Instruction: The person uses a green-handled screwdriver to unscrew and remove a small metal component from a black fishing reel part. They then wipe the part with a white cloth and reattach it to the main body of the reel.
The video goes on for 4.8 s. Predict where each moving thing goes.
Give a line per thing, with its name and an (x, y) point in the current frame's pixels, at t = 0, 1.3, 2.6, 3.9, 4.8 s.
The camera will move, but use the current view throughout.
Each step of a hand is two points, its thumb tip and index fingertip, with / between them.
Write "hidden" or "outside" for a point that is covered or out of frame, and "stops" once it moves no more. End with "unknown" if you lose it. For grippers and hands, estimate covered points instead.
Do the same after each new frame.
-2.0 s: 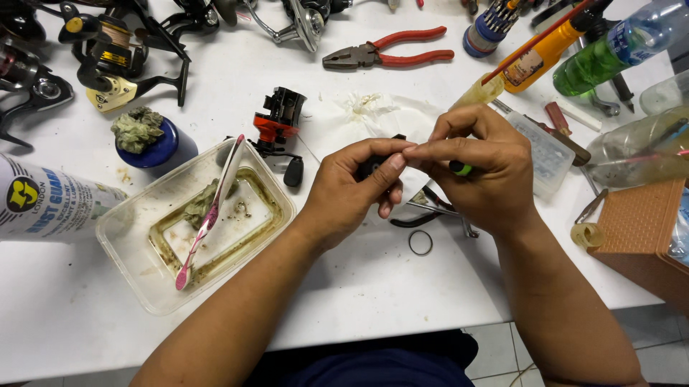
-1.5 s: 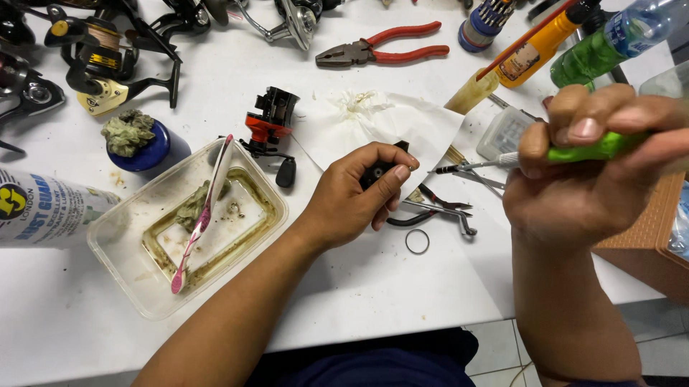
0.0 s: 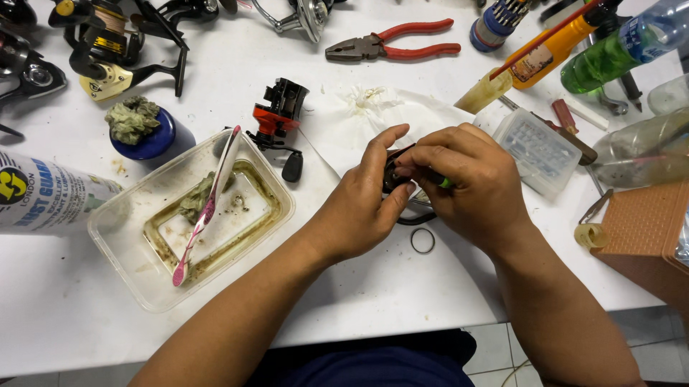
black and red reel side plate: (395, 172) (404, 196) (408, 196) (407, 196) (391, 181)
green-handled screwdriver: (442, 182) (450, 176) (551, 170) (507, 167) (346, 285)
left hand: (409, 188)/(404, 128) (418, 208)/(420, 175) (419, 208)/(431, 176) (417, 209)/(429, 175) (409, 191)/(408, 162)
right hand: (403, 166)/(404, 161) (403, 187)/(407, 176) (648, 178)/(581, 155) (595, 189)/(588, 113) (372, 229)/(345, 238)

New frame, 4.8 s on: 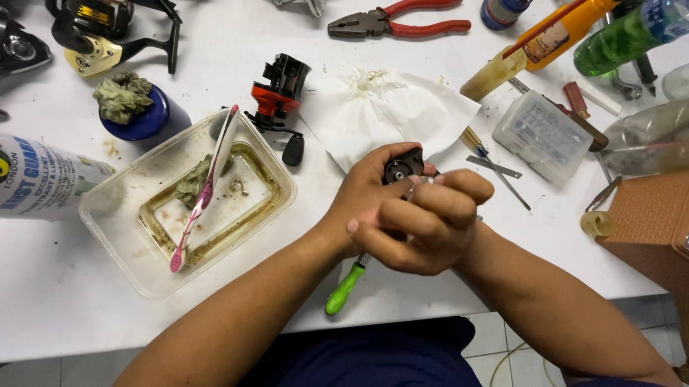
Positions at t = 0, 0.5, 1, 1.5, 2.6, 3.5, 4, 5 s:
black and red reel side plate: (403, 169) (393, 157) (370, 127) (403, 148) (401, 151) stops
green-handled screwdriver: (354, 275) (366, 275) (367, 249) (537, 99) (505, 114) (506, 113) (512, 103) (506, 113)
left hand: (421, 179)/(421, 149) (410, 165)/(403, 137) (391, 129)/(381, 95) (422, 159)/(424, 132) (423, 159)/(423, 139) (417, 163)/(421, 136) stops
right hand: (386, 219)/(357, 228) (392, 223)/(372, 249) (365, 290)/(345, 277) (520, 110)/(666, 56) (496, 128)/(583, 75) (531, 110)/(562, 64) (552, 100)/(569, 39) (523, 114)/(556, 59)

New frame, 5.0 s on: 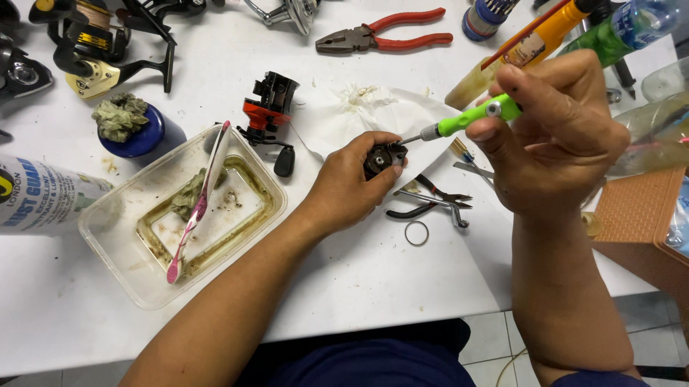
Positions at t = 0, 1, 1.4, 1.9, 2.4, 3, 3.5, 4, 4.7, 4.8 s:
black and red reel side plate: (382, 159) (382, 158) (347, 121) (320, 113) (318, 108) (326, 110) (359, 114) (381, 121) (387, 145) (386, 143)
green-handled screwdriver: (468, 119) (465, 115) (494, 132) (520, 146) (463, 140) (498, 155) (440, 134) (440, 134) (457, 123) (483, 101)
white tissue cloth: (374, 116) (374, 116) (399, 127) (377, 138) (376, 110) stops
left hand: (398, 168)/(400, 143) (397, 167)/(398, 143) (368, 127)/(360, 95) (340, 114)/(319, 82) (294, 109)/(308, 76) (303, 110)/(320, 77) (343, 122)/(346, 81) (370, 139)/(374, 95) (378, 144)/(384, 118) (376, 143)/(381, 116)
right hand: (484, 120)/(509, 68) (475, 107)/(500, 73) (455, 124)/(446, 96) (400, 132)/(398, 124) (353, 166)/(355, 167) (382, 148)/(377, 142) (388, 133)/(411, 118) (395, 127)/(426, 121) (405, 133)/(427, 124) (439, 104)/(457, 88)

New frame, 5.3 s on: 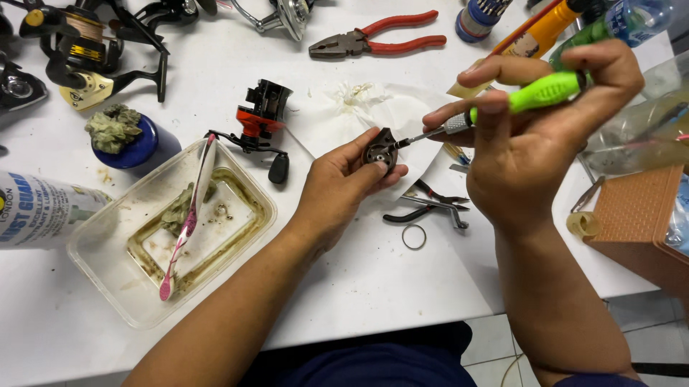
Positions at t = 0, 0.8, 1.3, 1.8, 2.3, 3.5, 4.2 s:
green-handled screwdriver: (504, 105) (483, 104) (489, 106) (477, 107) (475, 112) (473, 109) (469, 126)
left hand: (383, 162)/(377, 127) (397, 171)/(378, 123) (399, 172)/(380, 123) (400, 173)/(381, 122) (398, 172)/(380, 123) (389, 167)/(378, 126) (386, 166)/(376, 124)
right hand: (496, 90)/(555, 62) (424, 119)/(498, 66) (430, 115)/(505, 76) (422, 116)/(494, 73) (418, 126)/(492, 83) (512, 117)/(519, 51) (488, 135)/(516, 80)

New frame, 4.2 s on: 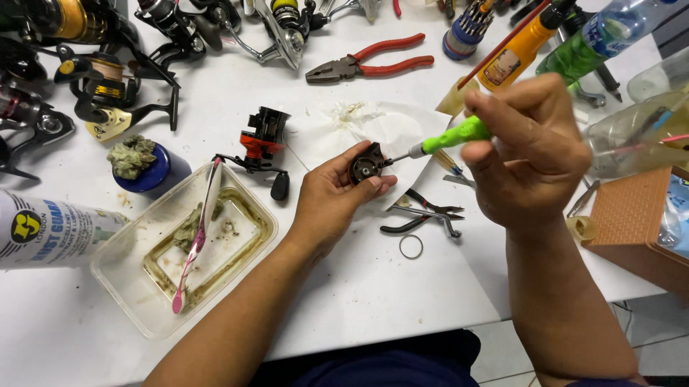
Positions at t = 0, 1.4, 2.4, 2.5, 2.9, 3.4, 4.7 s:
black and red reel side plate: (366, 166) (363, 164) (311, 149) (310, 149) (314, 150) (321, 156) (335, 159)
green-handled screwdriver: (444, 141) (436, 139) (403, 163) (397, 166) (407, 167) (470, 142) (467, 162)
white tissue cloth: (368, 131) (368, 131) (368, 131) (368, 131) (368, 131) (368, 131) (355, 149)
left hand: (380, 180)/(370, 140) (375, 176)/(367, 139) (298, 131)/(326, 122) (296, 131)/(323, 122) (300, 136)/(326, 124) (296, 135)/(330, 124) (308, 150)/(348, 137)
right hand: (462, 148)/(481, 99) (450, 151)/(469, 101) (409, 174)/(406, 155) (405, 179)/(404, 153) (413, 176)/(411, 154) (479, 153)/(481, 133) (344, 169)/(343, 164)

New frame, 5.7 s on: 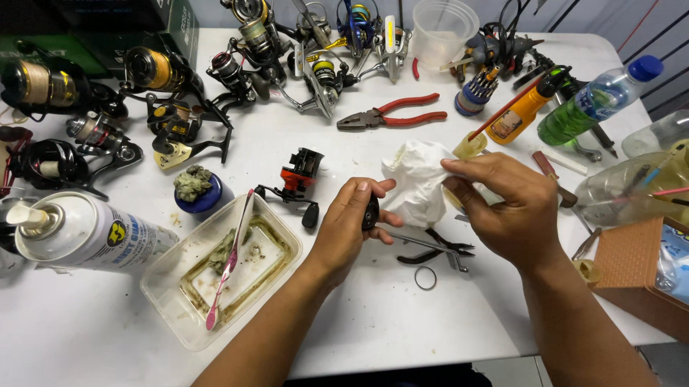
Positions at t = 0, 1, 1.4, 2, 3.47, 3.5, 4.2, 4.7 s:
black and red reel side plate: (369, 211) (366, 201) (355, 199) (338, 197) (406, 255) (404, 253) (371, 223) (379, 231)
white tissue cloth: (418, 181) (392, 204) (397, 190) (420, 186) (444, 194) (444, 194) (440, 197) (407, 199)
left hand: (362, 182)/(379, 194) (354, 183)/(377, 195) (352, 192)/(378, 190) (332, 170)/(348, 171) (425, 246)/(426, 256) (421, 244)/(424, 252) (395, 212)/(399, 213) (405, 223)/(407, 223)
right hand: (443, 177)/(443, 162) (379, 217)/(374, 205) (365, 213)/(362, 206) (452, 160)/(440, 152) (436, 261)/(425, 274) (435, 264)/(428, 273) (449, 203)/(465, 178) (428, 234)/(438, 215)

